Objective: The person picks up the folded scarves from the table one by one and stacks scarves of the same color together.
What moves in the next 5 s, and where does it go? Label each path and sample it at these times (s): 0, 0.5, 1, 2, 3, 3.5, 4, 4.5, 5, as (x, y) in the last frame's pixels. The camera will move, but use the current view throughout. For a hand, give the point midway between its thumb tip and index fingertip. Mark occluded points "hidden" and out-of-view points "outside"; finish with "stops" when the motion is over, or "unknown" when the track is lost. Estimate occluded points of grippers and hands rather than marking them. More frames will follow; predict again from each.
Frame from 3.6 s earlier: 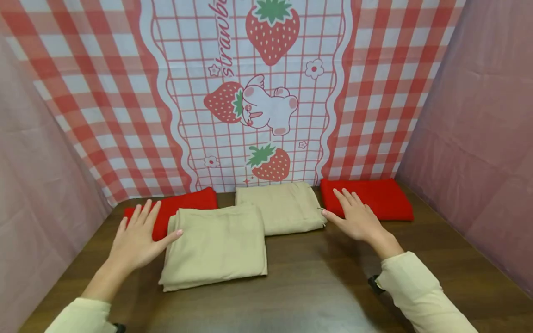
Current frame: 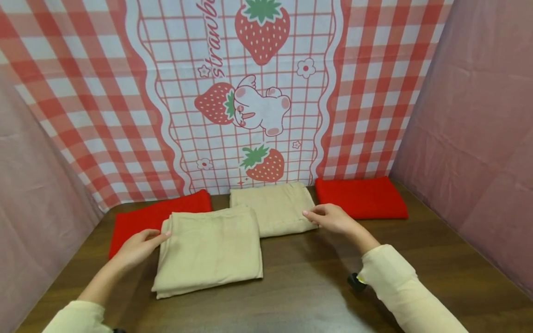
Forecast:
left hand: (170, 230) (169, 234) (169, 235) (168, 237) (173, 237) (176, 238) (180, 240) (183, 238) (184, 244)
right hand: (310, 215) (305, 216) (298, 219) (277, 227) (265, 231) (259, 235) (257, 235) (250, 236) (249, 235)

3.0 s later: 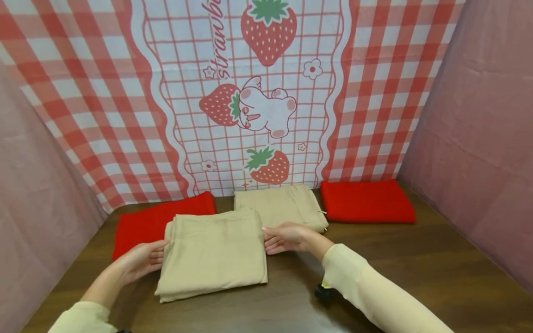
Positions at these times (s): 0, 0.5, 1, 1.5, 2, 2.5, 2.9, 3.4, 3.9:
folded beige scarf: (215, 254) (215, 254) (215, 254) (216, 254) (214, 253) (214, 253) (221, 252) (237, 254) (257, 251)
left hand: (177, 239) (180, 240) (183, 243) (186, 240) (188, 246) (185, 243) (188, 240) (204, 240) (224, 238)
right hand: (269, 234) (264, 238) (262, 238) (254, 239) (253, 238) (256, 237) (266, 236) (283, 236) (305, 234)

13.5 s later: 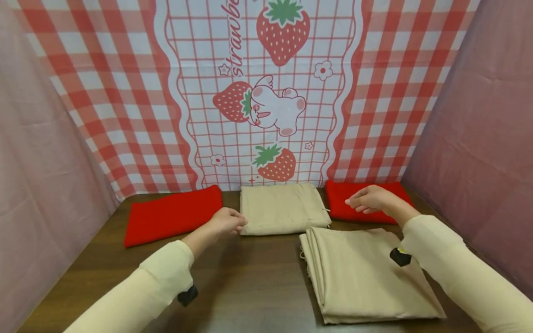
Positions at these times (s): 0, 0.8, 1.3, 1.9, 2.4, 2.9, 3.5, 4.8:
left hand: (252, 221) (241, 204) (245, 205) (245, 205) (247, 204) (250, 205) (257, 204) (255, 204)
right hand: (350, 202) (324, 196) (325, 197) (323, 199) (320, 203) (318, 205) (315, 203) (312, 203)

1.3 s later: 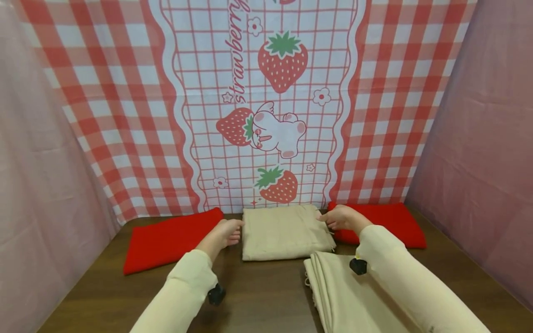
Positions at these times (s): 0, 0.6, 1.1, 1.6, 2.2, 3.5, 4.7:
left hand: (247, 225) (247, 225) (249, 224) (252, 226) (259, 224) (257, 224) (253, 219)
right hand: (328, 217) (326, 218) (323, 223) (320, 225) (318, 223) (314, 223) (317, 218)

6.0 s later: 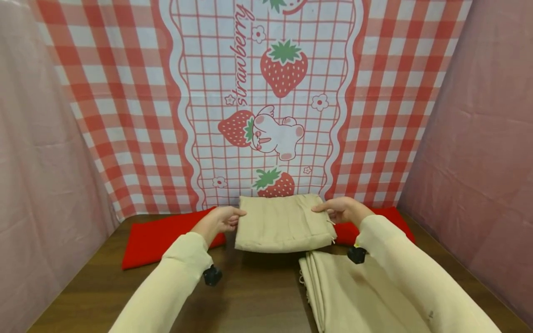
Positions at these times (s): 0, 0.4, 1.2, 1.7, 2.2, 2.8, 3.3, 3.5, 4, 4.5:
folded beige scarf with fringe: (283, 223) (282, 225) (285, 226) (288, 229) (291, 232) (297, 235) (304, 236) (306, 235) (312, 239) (321, 241)
left hand: (250, 213) (246, 214) (247, 215) (248, 217) (250, 219) (256, 222) (262, 221) (264, 221) (270, 225) (278, 227)
right hand: (318, 210) (319, 210) (323, 213) (324, 215) (328, 217) (335, 219) (341, 220) (342, 220) (348, 223) (357, 226)

